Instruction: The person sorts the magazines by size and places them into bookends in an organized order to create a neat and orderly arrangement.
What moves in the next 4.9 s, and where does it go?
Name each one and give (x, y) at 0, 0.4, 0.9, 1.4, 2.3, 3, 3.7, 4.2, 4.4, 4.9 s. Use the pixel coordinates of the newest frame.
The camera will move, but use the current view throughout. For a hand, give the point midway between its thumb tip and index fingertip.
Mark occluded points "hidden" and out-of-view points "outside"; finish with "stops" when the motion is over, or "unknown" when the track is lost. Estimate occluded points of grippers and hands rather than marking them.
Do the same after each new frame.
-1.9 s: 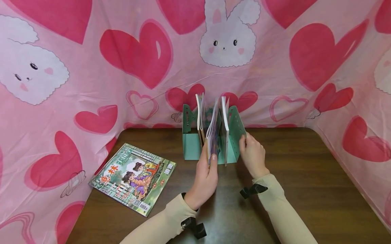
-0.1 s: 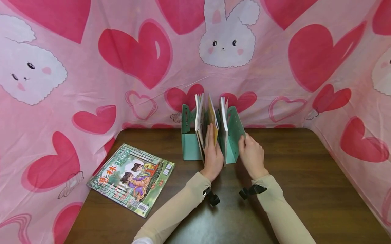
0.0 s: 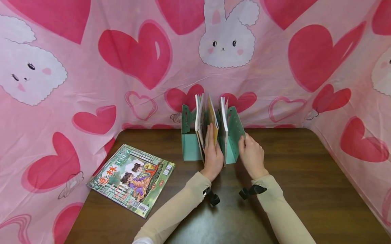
thin magazine with yellow spine: (212, 125) (211, 124) (211, 125) (210, 127) (205, 133) stops
left hand: (215, 132) (214, 131) (215, 134) (218, 146) (210, 157) (188, 161) (157, 163) (137, 168) (128, 173) (118, 180)

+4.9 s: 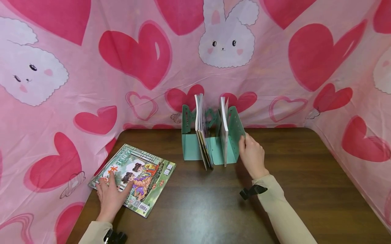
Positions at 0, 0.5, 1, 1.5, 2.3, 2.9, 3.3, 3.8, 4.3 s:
green illustrated magazine: (133, 179) (135, 178) (137, 178) (137, 178) (138, 175) (137, 169) (138, 163) (143, 160) (153, 161)
left hand: (119, 180) (113, 179) (107, 176) (107, 178) (114, 167) (116, 161) (122, 158) (133, 160) (144, 166)

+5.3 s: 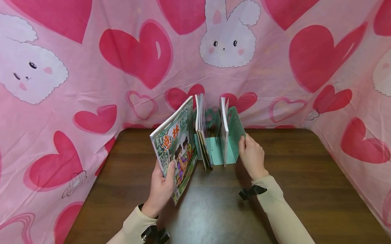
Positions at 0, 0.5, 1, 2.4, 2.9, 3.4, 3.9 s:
green illustrated magazine: (177, 149) (180, 137) (184, 129) (186, 125) (185, 126) stops
left hand: (171, 154) (179, 145) (184, 139) (186, 136) (185, 137) (184, 141) (183, 143)

